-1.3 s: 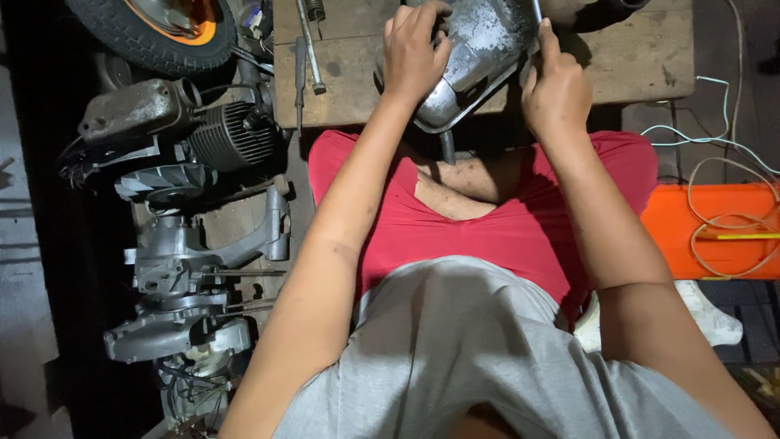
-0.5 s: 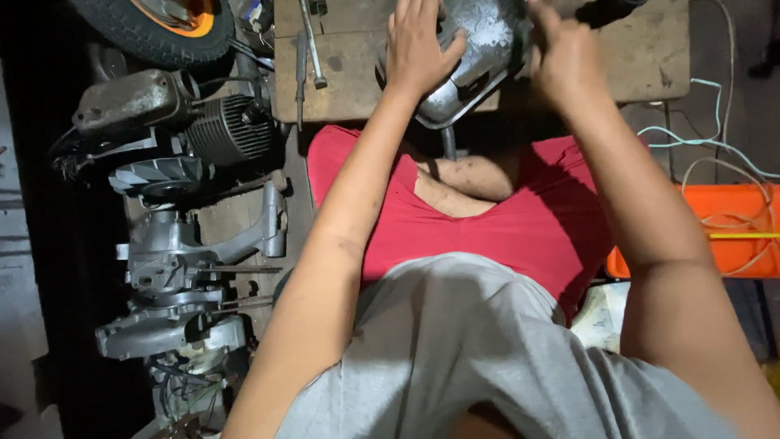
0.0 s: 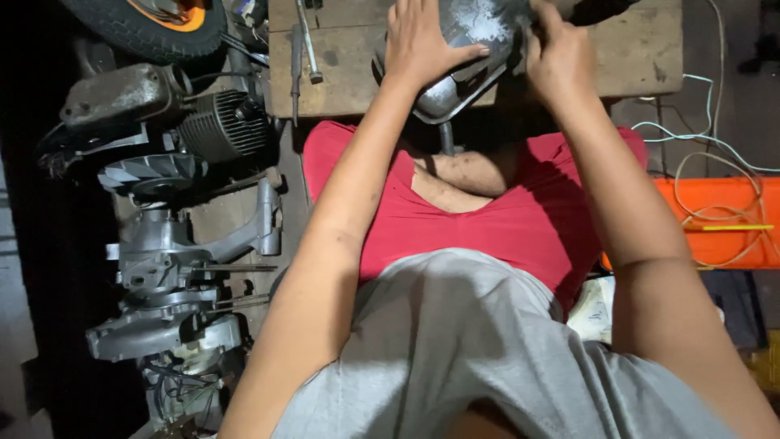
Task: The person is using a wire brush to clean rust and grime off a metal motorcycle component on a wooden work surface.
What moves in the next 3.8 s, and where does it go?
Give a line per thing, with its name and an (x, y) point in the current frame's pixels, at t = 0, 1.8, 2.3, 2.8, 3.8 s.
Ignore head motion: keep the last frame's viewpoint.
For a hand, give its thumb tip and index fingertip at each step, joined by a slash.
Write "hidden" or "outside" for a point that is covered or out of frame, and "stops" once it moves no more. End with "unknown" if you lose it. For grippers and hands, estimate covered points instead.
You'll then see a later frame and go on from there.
right hand: (533, 39)/(531, 7) (535, 43)/(539, 8) (536, 44)/(542, 9) (538, 55)/(535, 10) (536, 56)/(532, 14)

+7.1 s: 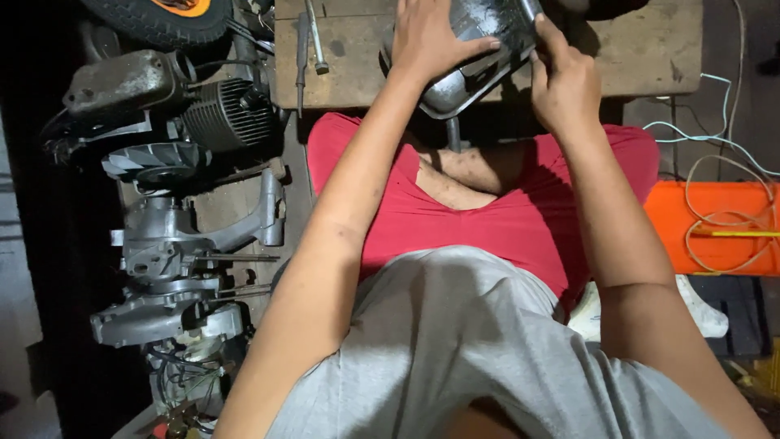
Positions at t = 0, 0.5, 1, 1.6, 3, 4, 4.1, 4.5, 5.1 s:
wire brush: (524, 10) (537, 6) (543, 10) outside stops
right hand: (543, 58)/(545, 18) (549, 48)/(552, 9) (548, 42)/(553, 4) (542, 42)/(549, 4) (545, 73)/(551, 28) (540, 61)/(548, 20) stops

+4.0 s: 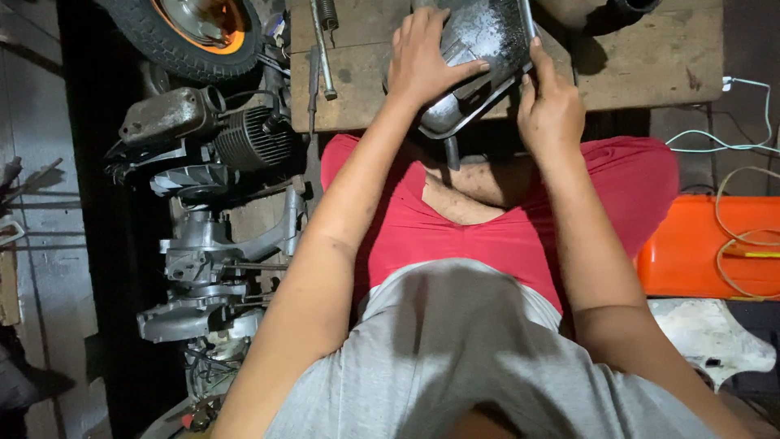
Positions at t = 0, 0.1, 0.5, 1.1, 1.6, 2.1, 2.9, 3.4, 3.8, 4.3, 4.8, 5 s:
wire brush: (523, 19) (523, 19) (524, 21) (522, 21) (524, 25) (511, 29) (512, 29) (512, 22) (510, 4) outside outside outside
left hand: (486, 67)/(444, 11) (485, 62)/(444, 7) (437, 41)/(445, 12) (441, 40)/(447, 14) (443, 39)/(445, 10) (441, 40)/(445, 15) (442, 42)/(447, 25) (445, 43)/(449, 21) (452, 45)/(451, 15) (516, 54)/outside (541, 65)/outside (543, 65)/outside
right hand: (533, 80)/(535, 41) (532, 80)/(535, 41) (532, 79)/(536, 41) (531, 80)/(535, 43) (532, 75)/(536, 39) (523, 60)/(527, 25) (522, 63)/(527, 32) (520, 65)/(527, 33) (523, 60)/(530, 28) (564, 37)/(565, 3) (569, 45)/(567, 17) (576, 43)/(573, 13)

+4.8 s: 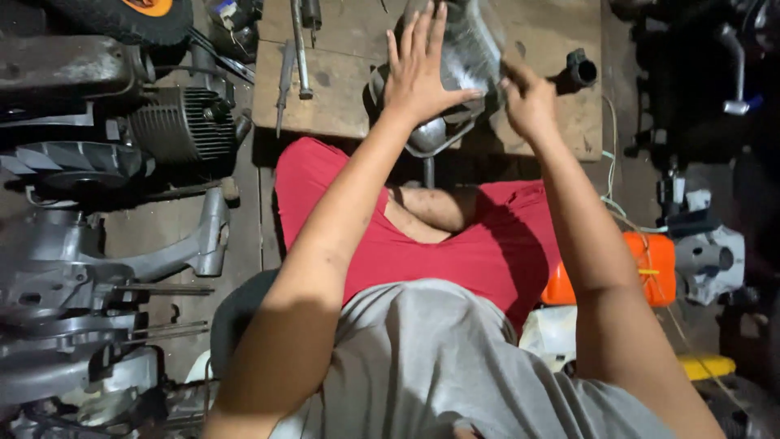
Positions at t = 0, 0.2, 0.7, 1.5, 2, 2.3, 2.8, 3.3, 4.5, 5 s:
wire brush: (481, 37) (486, 35) (512, 44) (509, 48) (500, 58) (500, 63) (503, 59) (522, 54) (512, 63) (519, 62)
left hand: (477, 96)/(439, 9) (478, 96)/(442, 9) (478, 99)/(443, 9) (460, 98)/(435, 5) (464, 98)/(436, 6) (463, 99)/(440, 7) (454, 93)/(439, 12) (457, 86)/(441, 16) (458, 82)/(444, 24) (459, 82)/(444, 24)
right hand: (507, 84)/(507, 61) (513, 84)/(513, 59) (527, 104)/(530, 73) (521, 108)/(527, 78) (509, 117)/(519, 90) (506, 122)/(520, 94) (509, 116)/(524, 91) (514, 111)/(530, 88) stops

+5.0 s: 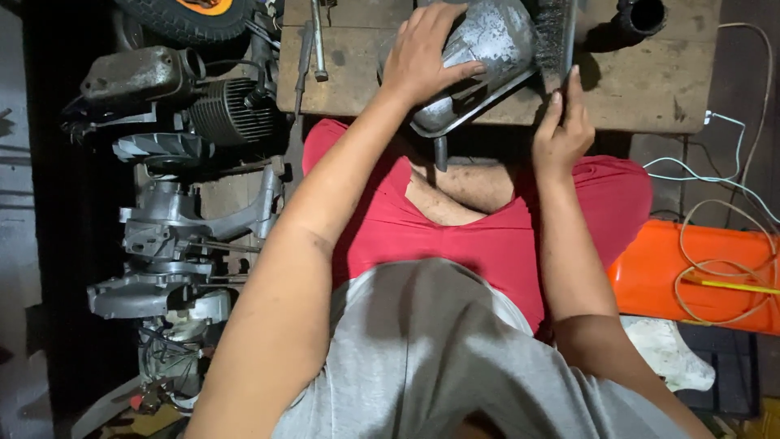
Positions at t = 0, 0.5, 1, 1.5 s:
wire brush: (558, 37) (536, 40) (528, 48) (557, 40)
right hand: (557, 99)/(573, 71) (545, 103)/(558, 75) (542, 105)/(556, 77) (550, 101)/(568, 74)

